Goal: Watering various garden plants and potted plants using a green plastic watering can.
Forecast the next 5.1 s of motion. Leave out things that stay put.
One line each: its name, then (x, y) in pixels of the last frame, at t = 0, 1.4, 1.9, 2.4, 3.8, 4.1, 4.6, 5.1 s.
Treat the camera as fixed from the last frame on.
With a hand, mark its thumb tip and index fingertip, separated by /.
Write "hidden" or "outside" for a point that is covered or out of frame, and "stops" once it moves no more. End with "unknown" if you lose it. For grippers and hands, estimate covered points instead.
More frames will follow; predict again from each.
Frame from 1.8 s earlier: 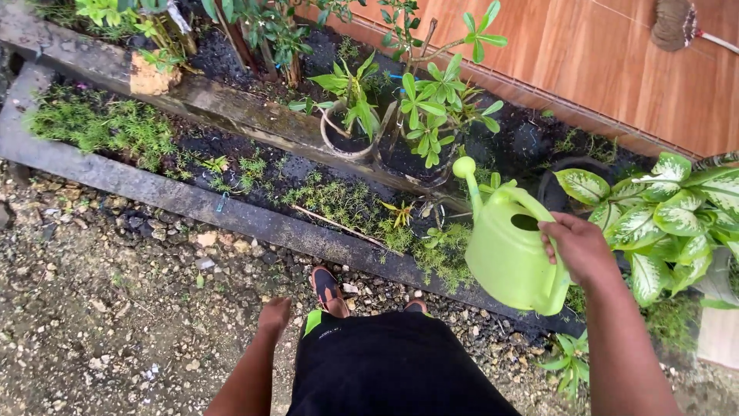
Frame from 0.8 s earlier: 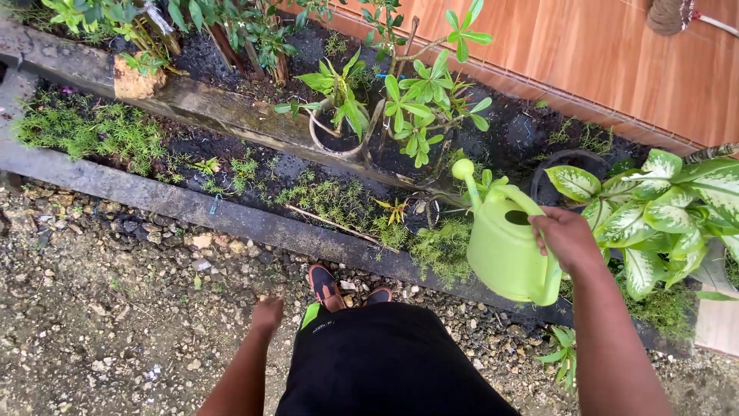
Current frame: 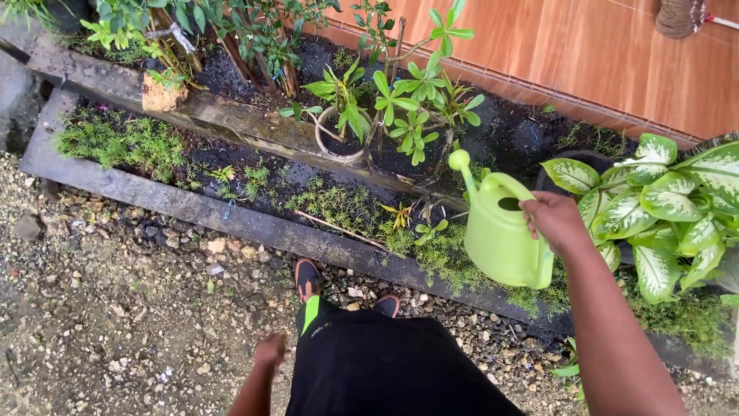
green plastic watering can: (506, 233) (420, 248) (434, 253) (402, 233) (529, 202) (520, 168) (502, 95) (500, 62)
left hand: (283, 331)/(284, 336) (254, 281)/(251, 286) (255, 282)/(251, 285) (247, 290)/(245, 294) (255, 273)/(255, 276) (250, 272)/(253, 277) (240, 273)/(241, 278) (229, 282)/(231, 289)
right hand: (523, 204)/(530, 194) (445, 226)/(457, 217) (453, 233)/(468, 224) (424, 210)/(436, 201) (583, 149)/(584, 114) (583, 98)/(587, 66) outside outside

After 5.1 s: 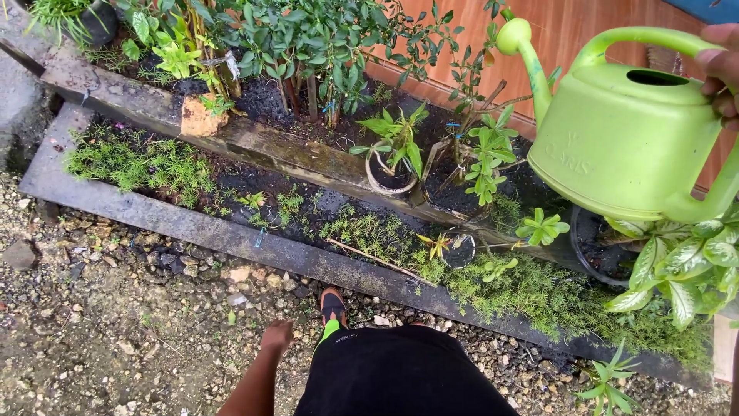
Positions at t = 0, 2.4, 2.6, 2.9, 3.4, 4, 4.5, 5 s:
green plastic watering can: (627, 133) hidden (629, 86) (610, 75) (578, 1) outside outside outside
left hand: (291, 318)/(289, 324) (250, 318)/(250, 329) (286, 224)/(289, 231) (457, 98)/(462, 114) outside/(497, 44) outside outside outside

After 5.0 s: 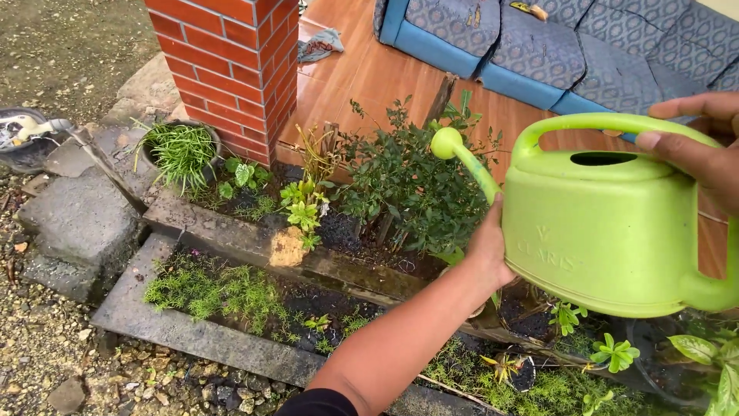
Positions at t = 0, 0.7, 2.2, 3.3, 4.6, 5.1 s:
green plastic watering can: (600, 225) (568, 172) (485, 126) (576, 151) (603, 127) (571, 129)
left hand: (500, 193)/(532, 201) (488, 165)/(512, 172) (413, 155)/(429, 160) (504, 172)/(510, 182) (541, 214)/(534, 206) (497, 272)/(489, 268)
right hand: (642, 136)/(651, 111) (649, 185)/(662, 174) (544, 112)/(548, 125) (649, 149)/(653, 152) (680, 90)/(679, 109) unknown

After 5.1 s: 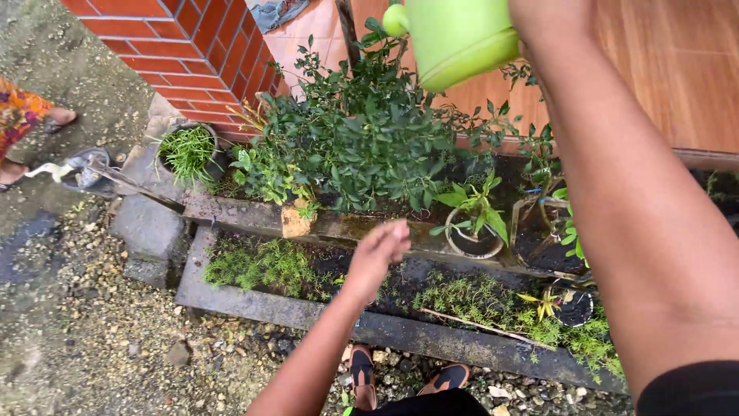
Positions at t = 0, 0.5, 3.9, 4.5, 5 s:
green plastic watering can: (465, 18) (451, 29) (250, 113) (207, 127) (189, 126)
left hand: (399, 230)/(406, 224) (391, 202)/(395, 195) outside (184, 395)/(191, 399) (169, 349)/(177, 352)

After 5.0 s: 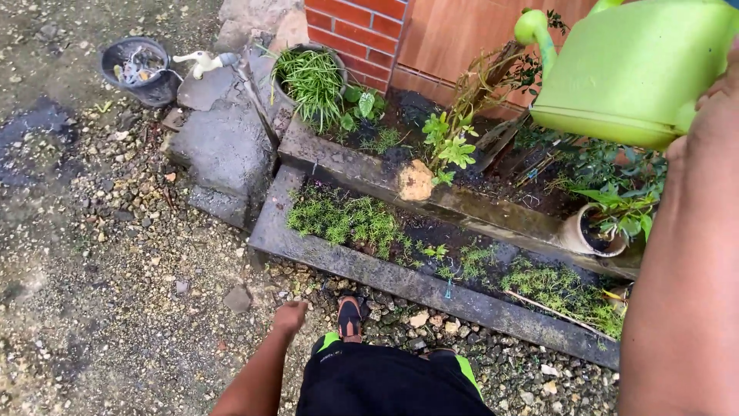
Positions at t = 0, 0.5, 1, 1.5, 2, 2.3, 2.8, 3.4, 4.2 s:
green plastic watering can: (660, 89) (634, 81) (626, 100) (587, 105) (505, 64) (478, 50) (468, 35) (438, 34) (394, 10)
left hand: (309, 304)/(304, 306) (302, 318)/(301, 327) (314, 340)/(308, 345) (296, 319)/(290, 325) (273, 275)/(265, 282) (254, 267)/(250, 277) (244, 259)/(242, 269) (246, 263)/(245, 272) (236, 269)/(237, 279)

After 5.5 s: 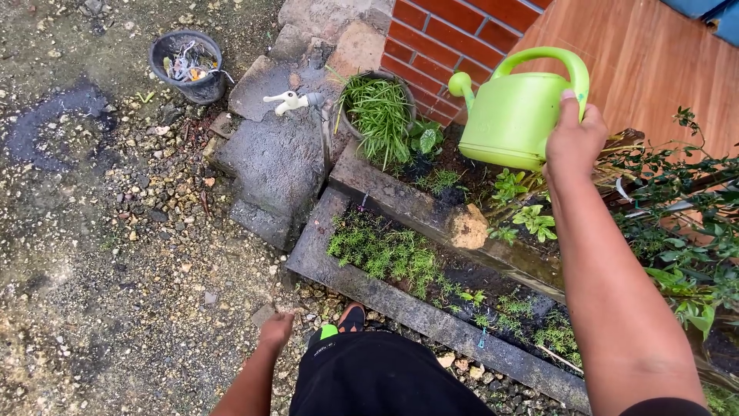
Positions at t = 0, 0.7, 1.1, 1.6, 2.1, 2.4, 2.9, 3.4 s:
green plastic watering can: (517, 116) (532, 127) (511, 156) (487, 178) (518, 211) (534, 221) (528, 242) (535, 253)
left hand: (293, 313)/(287, 317) (296, 308)/(293, 317) (303, 302)/(297, 307) (310, 309)/(303, 314) (312, 312)/(306, 313) (307, 316)/(301, 320) stops
right hand: (572, 91)/(568, 118) (580, 114)/(576, 126) (556, 147)/(553, 153) (529, 171)/(526, 181) (562, 206)/(559, 216) (581, 218)/(576, 231) (572, 241)/(568, 255) (579, 255)/(572, 265)

